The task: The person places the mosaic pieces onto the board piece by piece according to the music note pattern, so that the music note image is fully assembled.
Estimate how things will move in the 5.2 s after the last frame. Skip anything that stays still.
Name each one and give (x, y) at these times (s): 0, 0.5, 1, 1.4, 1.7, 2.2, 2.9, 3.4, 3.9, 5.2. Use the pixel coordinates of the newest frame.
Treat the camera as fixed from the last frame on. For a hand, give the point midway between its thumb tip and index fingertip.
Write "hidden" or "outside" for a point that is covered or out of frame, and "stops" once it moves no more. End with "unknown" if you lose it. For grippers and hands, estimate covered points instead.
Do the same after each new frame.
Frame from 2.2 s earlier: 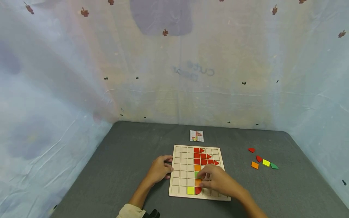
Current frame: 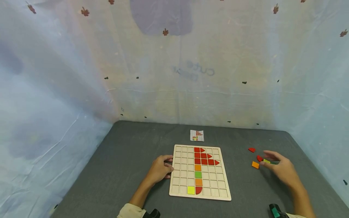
yellow square mosaic piece: (267, 162) (267, 162) (266, 163) (265, 164) (265, 163) (256, 160) (234, 159) (220, 162) (208, 167) (191, 179)
right hand: (260, 157) (263, 161) (265, 164) (265, 165) (265, 164) (255, 161) (232, 161) (219, 164) (206, 169) (188, 181)

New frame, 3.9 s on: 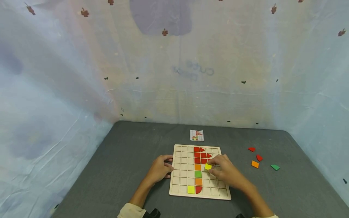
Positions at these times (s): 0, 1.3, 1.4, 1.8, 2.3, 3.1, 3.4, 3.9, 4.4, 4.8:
yellow square mosaic piece: (208, 167) (191, 179) stops
right hand: (206, 168) (188, 181) (188, 181) (188, 183) (194, 177) (221, 159) (230, 157) (240, 158) (249, 160) (254, 163)

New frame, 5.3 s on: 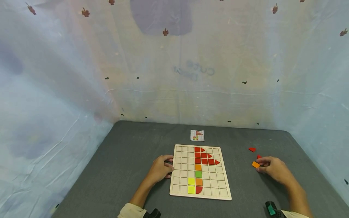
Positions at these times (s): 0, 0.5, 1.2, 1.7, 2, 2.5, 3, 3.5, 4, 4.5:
orange square mosaic piece: (256, 165) (255, 164) (245, 162) (232, 161) (222, 163) (208, 169) (197, 175) (187, 178) (185, 180) (184, 181)
right hand: (255, 166) (255, 166) (244, 165) (230, 164) (221, 166) (206, 171) (195, 177) (185, 180) (182, 181) (182, 182)

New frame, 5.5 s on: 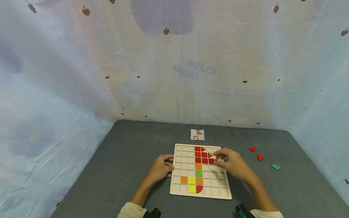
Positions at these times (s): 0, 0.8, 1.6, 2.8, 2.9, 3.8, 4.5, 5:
green quarter-circle mosaic piece: (276, 167) hidden hidden (273, 166) (273, 166) (265, 163) (247, 159) (235, 159)
right hand: (212, 160) (243, 154) (268, 159) (271, 163) (271, 163) (264, 163) (246, 160) (234, 160)

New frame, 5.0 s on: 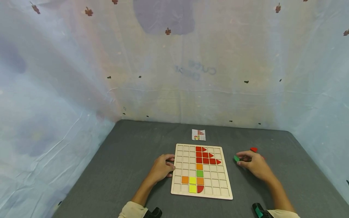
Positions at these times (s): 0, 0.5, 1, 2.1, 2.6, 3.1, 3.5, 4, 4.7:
green quarter-circle mosaic piece: (236, 159) (222, 163) (209, 168) (189, 183) (186, 187) stops
right hand: (235, 160) (221, 164) (207, 169) (187, 185) (183, 188) (183, 188) (183, 186) (196, 171) (228, 153)

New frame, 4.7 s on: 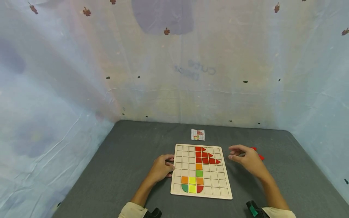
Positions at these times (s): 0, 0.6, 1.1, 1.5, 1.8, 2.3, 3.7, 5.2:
red pointed mosaic piece: (262, 157) (261, 157) (260, 157) (260, 157) (259, 159) (258, 161) (247, 158) (214, 163)
right hand: (227, 153) (245, 152) (255, 154) (257, 156) (258, 157) (257, 160) (244, 160) (210, 165)

